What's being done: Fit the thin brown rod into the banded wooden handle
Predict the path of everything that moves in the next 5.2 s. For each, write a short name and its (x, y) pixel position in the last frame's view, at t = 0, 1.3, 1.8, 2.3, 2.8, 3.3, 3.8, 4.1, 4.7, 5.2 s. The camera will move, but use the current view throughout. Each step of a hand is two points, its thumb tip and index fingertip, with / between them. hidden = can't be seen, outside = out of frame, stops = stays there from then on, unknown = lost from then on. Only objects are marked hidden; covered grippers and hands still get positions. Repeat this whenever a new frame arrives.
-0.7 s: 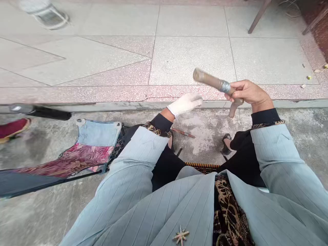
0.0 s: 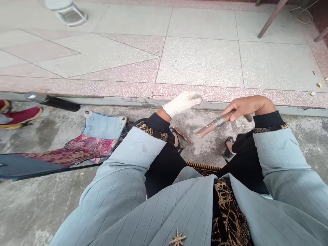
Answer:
banded wooden handle: (220, 105) (224, 100) (223, 101) (219, 116) (244, 74) (219, 130) (235, 87) (221, 108) (244, 76) (220, 116)
left hand: (201, 102)/(199, 106) (209, 126)/(206, 129) (205, 116)/(205, 119) (210, 122)/(208, 125) (210, 118)/(209, 122) (206, 113)/(205, 116) (214, 127)/(210, 130) (211, 123)/(208, 126) (212, 121)/(209, 125) (205, 114)/(204, 118)

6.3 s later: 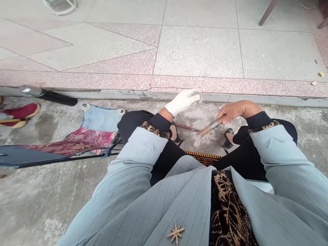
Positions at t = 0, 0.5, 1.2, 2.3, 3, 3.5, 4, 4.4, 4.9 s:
banded wooden handle: (215, 124) (245, 67) (224, 101) (242, 58) (238, 69) (236, 74) (222, 122) (240, 69) (222, 121)
thin brown rod: (187, 128) (190, 128) (190, 124) (192, 134) (190, 135) (189, 132) (199, 138) (203, 139) (202, 140)
left hand: (201, 97)/(201, 102) (212, 110)/(210, 114) (198, 92)/(198, 97) (208, 102)/(208, 107) (206, 91)/(203, 98) (216, 113)/(214, 117) (206, 100)/(206, 104) (217, 114)/(214, 118) (203, 95)/(202, 100)
right hand: (225, 125)/(221, 125) (241, 72)/(240, 75) (232, 105)/(229, 104) (232, 85)/(227, 89) unknown

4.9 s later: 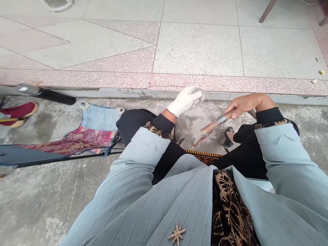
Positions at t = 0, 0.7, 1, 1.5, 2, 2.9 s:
banded wooden handle: (222, 120) (227, 106) (222, 119) (231, 82) (218, 121) (218, 122)
thin brown rod: (202, 139) (205, 138) (204, 139) (204, 135) (206, 136) (207, 133)
left hand: (204, 93)/(202, 98) (210, 106)/(207, 109) (203, 92)/(201, 98) (214, 115)/(210, 119) (203, 95)/(202, 100) (205, 97)/(204, 102)
right hand: (234, 121)/(229, 119) (233, 109)/(231, 108) (232, 120)/(226, 119) (231, 89)/(234, 90) (225, 119)/(221, 113) (224, 117)/(221, 113)

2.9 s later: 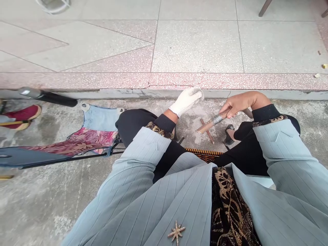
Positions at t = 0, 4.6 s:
thin brown rod: (207, 131) (200, 119)
right hand: (224, 115)/(221, 110) (213, 111)/(216, 109)

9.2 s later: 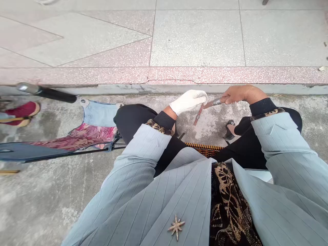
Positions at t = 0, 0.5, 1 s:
left hand: (207, 100)/(205, 103) (206, 96)/(204, 100) (206, 93)/(203, 97)

